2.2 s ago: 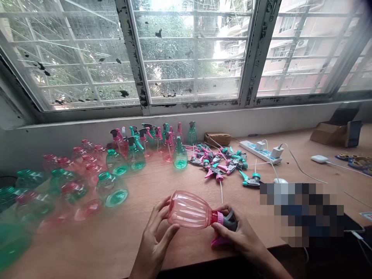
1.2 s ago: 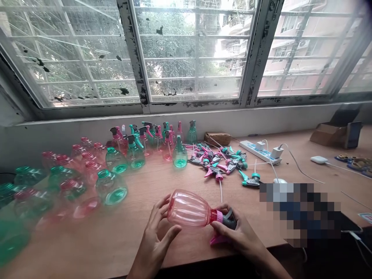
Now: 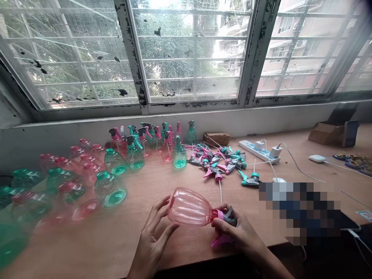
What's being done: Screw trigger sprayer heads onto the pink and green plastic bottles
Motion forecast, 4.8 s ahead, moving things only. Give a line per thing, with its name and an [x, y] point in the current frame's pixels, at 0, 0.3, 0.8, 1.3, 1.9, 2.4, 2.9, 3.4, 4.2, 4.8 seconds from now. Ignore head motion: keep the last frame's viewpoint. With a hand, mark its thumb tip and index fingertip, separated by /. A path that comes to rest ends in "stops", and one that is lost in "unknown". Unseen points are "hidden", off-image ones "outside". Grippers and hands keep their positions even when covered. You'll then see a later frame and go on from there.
left hand: [175, 220]/[175, 203] [176, 222]/[175, 202] [178, 224]/[176, 202] [179, 225]/[175, 201] [176, 223]/[175, 201] [179, 227]/[177, 203] [179, 225]/[176, 203] [179, 225]/[176, 205] [176, 223]/[174, 208] [174, 223]/[175, 209]
right hand: [213, 219]/[214, 217] [213, 222]/[214, 217] [214, 221]/[215, 218] [214, 219]/[215, 217] [213, 221]/[214, 216] [215, 217]/[216, 214] [216, 217]/[217, 215] [216, 215]/[216, 214] [211, 224]/[213, 216] [216, 212]/[216, 226]

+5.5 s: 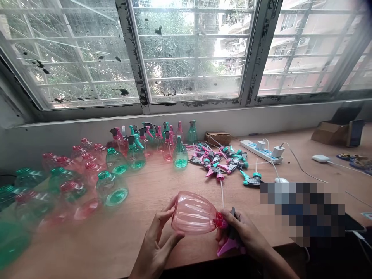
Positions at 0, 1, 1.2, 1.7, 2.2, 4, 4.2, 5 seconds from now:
pink plastic bottle: [195, 214] [177, 227] [167, 203] [152, 164] [153, 157] stops
pink and grey trigger sprayer head: [232, 226] [235, 235] [178, 175] [151, 149] [151, 141] stops
green plastic bottle: [112, 188] [112, 188] [112, 188] [112, 188] [112, 188] [188, 224] [194, 221] [194, 218]
teal and grey trigger sprayer head: [252, 181] [252, 181] [252, 181] [252, 181] [252, 181] hidden [258, 221] [234, 207]
left hand: [179, 229]/[176, 213] [159, 247]/[157, 207] [158, 212]/[159, 198] [156, 216]/[149, 199] [122, 181]/[114, 167] [199, 241]/[177, 203] [201, 238]/[179, 203] [188, 230]/[173, 201]
right hand: [219, 209]/[220, 233] [234, 207]/[213, 248] [179, 226]/[181, 189] [150, 175]/[153, 154] [148, 164]/[154, 148] unknown

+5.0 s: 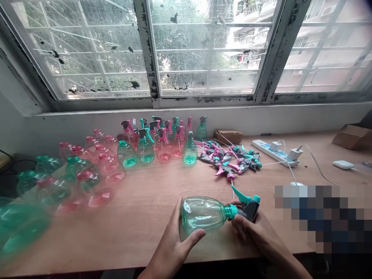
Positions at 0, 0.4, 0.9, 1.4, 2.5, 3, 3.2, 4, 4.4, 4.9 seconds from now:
teal and grey trigger sprayer head: [248, 208] [250, 216] [254, 213] [256, 213] stops
left hand: [200, 227]/[184, 196] [202, 231]/[185, 195] [203, 235]/[184, 195] [201, 237]/[182, 195] [202, 237]/[187, 196] [201, 235]/[187, 196] [202, 238]/[185, 196] [204, 239]/[185, 195] [202, 235]/[186, 195] [205, 241]/[186, 196]
right hand: [233, 212]/[229, 205] [229, 222]/[230, 218] [233, 218]/[232, 214] [234, 219]/[234, 215] [237, 219]/[235, 216] [236, 218]/[234, 215] [236, 219]/[233, 215] [238, 218]/[236, 214] [235, 219]/[235, 215] [235, 221]/[230, 217]

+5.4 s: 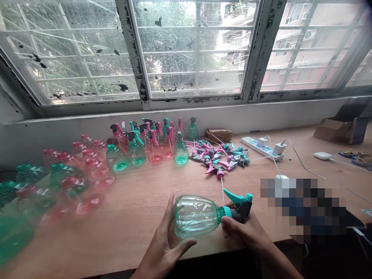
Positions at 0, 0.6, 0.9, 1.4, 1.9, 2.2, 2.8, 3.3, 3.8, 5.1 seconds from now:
right hand: [222, 217]/[220, 213] [222, 217]/[219, 213] [222, 215]/[221, 211] [222, 217]/[219, 211] [222, 216]/[220, 212] [222, 213]/[222, 210] [222, 215]/[222, 212] [224, 212]/[224, 208] [224, 211]/[225, 208] [223, 215]/[220, 208]

